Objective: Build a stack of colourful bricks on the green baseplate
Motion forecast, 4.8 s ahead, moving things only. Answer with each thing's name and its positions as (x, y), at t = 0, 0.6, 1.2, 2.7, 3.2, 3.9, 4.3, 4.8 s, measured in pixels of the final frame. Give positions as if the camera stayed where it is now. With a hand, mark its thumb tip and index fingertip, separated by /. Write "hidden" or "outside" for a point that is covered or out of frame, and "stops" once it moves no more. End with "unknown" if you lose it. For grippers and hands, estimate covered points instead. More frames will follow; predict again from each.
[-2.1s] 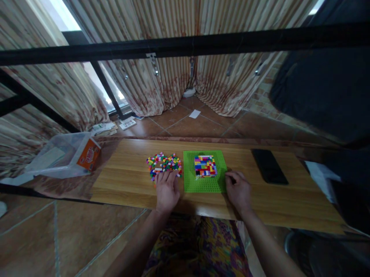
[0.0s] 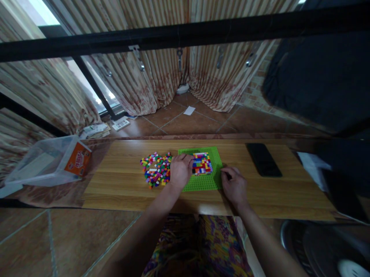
small white brick: hidden hidden hidden hidden (191, 158) (199, 155) stops
left hand: (192, 160)/(194, 160) (194, 164)/(195, 163) (168, 179)/(171, 172) (164, 184)/(166, 179) (191, 168)/(194, 163) (199, 163)/(204, 158) stops

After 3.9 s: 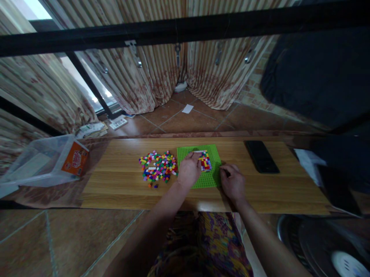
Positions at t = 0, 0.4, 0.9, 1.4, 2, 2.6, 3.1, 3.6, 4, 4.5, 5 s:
left hand: (197, 161)/(202, 156) (198, 162)/(200, 158) (197, 161)/(201, 157) (197, 164)/(202, 162) (196, 167)/(200, 159) (159, 187)/(163, 184) (165, 183)/(167, 183) (186, 167)/(190, 165) (196, 161)/(198, 161) (193, 162)/(197, 161) (194, 166)/(200, 160)

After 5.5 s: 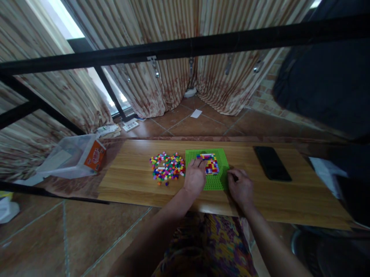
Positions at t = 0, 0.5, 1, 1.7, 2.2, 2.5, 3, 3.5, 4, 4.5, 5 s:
left hand: (203, 169)/(208, 162) (172, 169)/(178, 165) (173, 169)/(175, 168) (203, 166)/(206, 165) (206, 165)/(205, 162) (205, 165)/(206, 162) (202, 168)/(208, 165) (203, 170)/(209, 165) (170, 169)/(174, 165) stops

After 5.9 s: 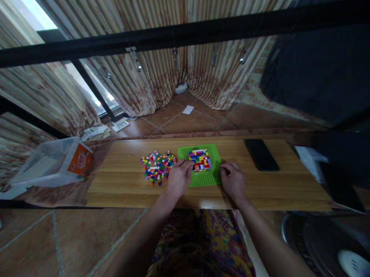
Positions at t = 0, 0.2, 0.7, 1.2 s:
left hand: (190, 166)/(196, 166) (197, 164)/(199, 161) stops

